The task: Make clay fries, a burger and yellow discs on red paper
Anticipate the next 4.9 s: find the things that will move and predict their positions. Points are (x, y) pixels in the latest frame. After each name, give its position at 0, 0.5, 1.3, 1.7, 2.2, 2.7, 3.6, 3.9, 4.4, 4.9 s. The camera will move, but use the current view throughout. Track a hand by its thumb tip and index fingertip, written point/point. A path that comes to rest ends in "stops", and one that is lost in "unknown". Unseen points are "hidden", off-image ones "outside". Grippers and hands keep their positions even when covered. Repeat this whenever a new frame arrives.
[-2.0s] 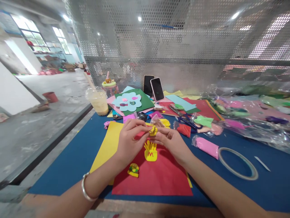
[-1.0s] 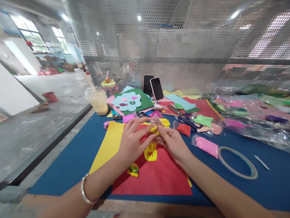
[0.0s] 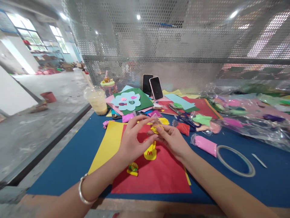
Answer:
yellow clay lump: (155, 129) (155, 128) (156, 127) (160, 126) (157, 125) (158, 127) (157, 131) (154, 128) (153, 130) (149, 129)
left hand: (155, 134)/(155, 120) (148, 129)/(153, 121) (145, 129)/(152, 122) (145, 130)/(153, 123) (145, 131)/(153, 123) (151, 133)/(158, 124) (155, 134)/(156, 128) (148, 127)/(150, 126) (155, 136)/(154, 129) (149, 130)/(151, 126)
right hand: (156, 127)/(150, 127) (157, 126)/(151, 125) (156, 127)/(149, 128) (158, 127)/(153, 127) (158, 123)/(152, 125) (157, 127)/(150, 131) (159, 124)/(148, 129) (158, 124)/(146, 122) (154, 129)/(149, 134) (152, 131)/(150, 131)

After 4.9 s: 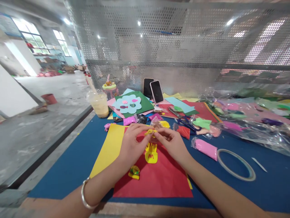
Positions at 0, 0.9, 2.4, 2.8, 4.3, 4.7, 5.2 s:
yellow clay lump: (151, 132) (154, 135) (162, 125) (162, 125) (161, 127) (161, 127) (154, 136)
left hand: (151, 133)/(152, 129) (155, 137)/(157, 134) (140, 136)/(148, 134) unknown
right hand: (154, 134)/(151, 134) (155, 132)/(154, 138) (162, 123)/(157, 126) (165, 120)/(159, 125) (159, 126)/(158, 126) (158, 126)/(158, 124) (151, 140)/(154, 137)

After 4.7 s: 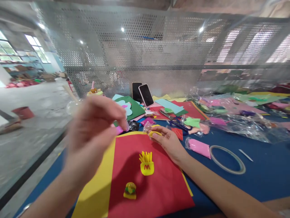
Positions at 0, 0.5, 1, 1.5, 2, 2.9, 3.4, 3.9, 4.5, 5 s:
yellow clay lump: (155, 134) (148, 146) (145, 143) (151, 135) (148, 141) (146, 144) (146, 145) (145, 150) (147, 146) (145, 148)
left hand: (133, 124)/(134, 117) (151, 150)/(153, 144) (145, 144)/(144, 145) (144, 151)/(151, 131) (146, 149)/(145, 133) (147, 148)/(146, 143) (143, 147)/(148, 144) (148, 149)/(151, 147) (148, 148)/(152, 141) (147, 150)/(149, 148)
right hand: (152, 134)/(152, 131) (146, 150)/(149, 146) (150, 147)/(148, 142) (152, 135)/(152, 134) (149, 145)/(149, 141) (148, 144)/(142, 140) (149, 143)/(140, 140) (147, 146)/(143, 157) (149, 141)/(142, 151) (146, 145)/(140, 155)

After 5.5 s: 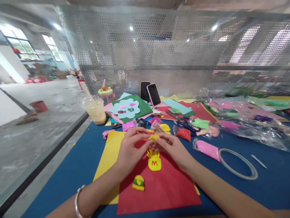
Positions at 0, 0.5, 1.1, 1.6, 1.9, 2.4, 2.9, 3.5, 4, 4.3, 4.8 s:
yellow clay lump: (154, 138) (154, 140) (143, 130) (139, 132) (135, 135) (135, 139) (137, 141) (135, 138) (138, 142) (137, 141) (140, 144)
bag of brown clay: (158, 128) (158, 128) (158, 130) (155, 133) (156, 133) (156, 135) (158, 137) (158, 132) (159, 140) (163, 142) (165, 144)
left hand: (151, 140)/(152, 136) (155, 144)/(157, 136) (143, 133)/(148, 127) (141, 130)/(144, 131) (142, 130)/(144, 134) (148, 136)/(148, 132) (148, 136)/(151, 135) (150, 136)/(149, 133) (153, 140)/(151, 143) (149, 138)/(150, 141) (153, 142)/(153, 143)
right hand: (156, 137)/(152, 141) (157, 139)/(149, 141) (162, 128)/(161, 124) (159, 135)/(158, 125) (159, 136)/(159, 126) (158, 141)/(157, 129) (156, 144)/(156, 127) (158, 139)/(156, 128) (161, 136)/(160, 135) (163, 135)/(163, 134) (164, 134)/(163, 135)

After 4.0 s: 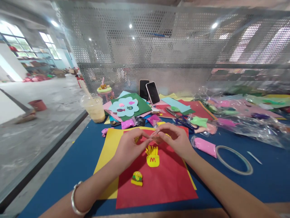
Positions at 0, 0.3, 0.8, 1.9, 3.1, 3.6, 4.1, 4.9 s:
bag of brown clay: (157, 137) (161, 139) (163, 141) (171, 131) (176, 126) stops
left hand: (152, 138)/(149, 140) (148, 136)/(148, 138) (152, 139)/(151, 140) (142, 128)/(134, 144) (159, 134)/(151, 104) (222, 193)/(195, 114) (168, 117)/(155, 90) (175, 110)/(176, 94)
right hand: (159, 133)/(158, 132) (161, 132)/(162, 131) (162, 131)/(161, 132) (171, 120)/(171, 121) (159, 128)/(141, 120) (181, 128)/(164, 111) (167, 118)/(146, 112) (180, 115)/(157, 111)

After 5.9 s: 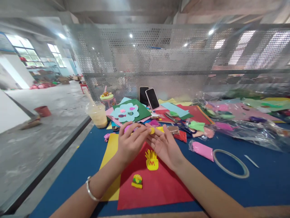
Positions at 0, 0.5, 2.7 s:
left hand: (147, 133)/(152, 131) (147, 132)/(149, 122) (173, 124)/(173, 114)
right hand: (161, 123)/(147, 124) (155, 129)/(153, 126) (168, 127)/(158, 120)

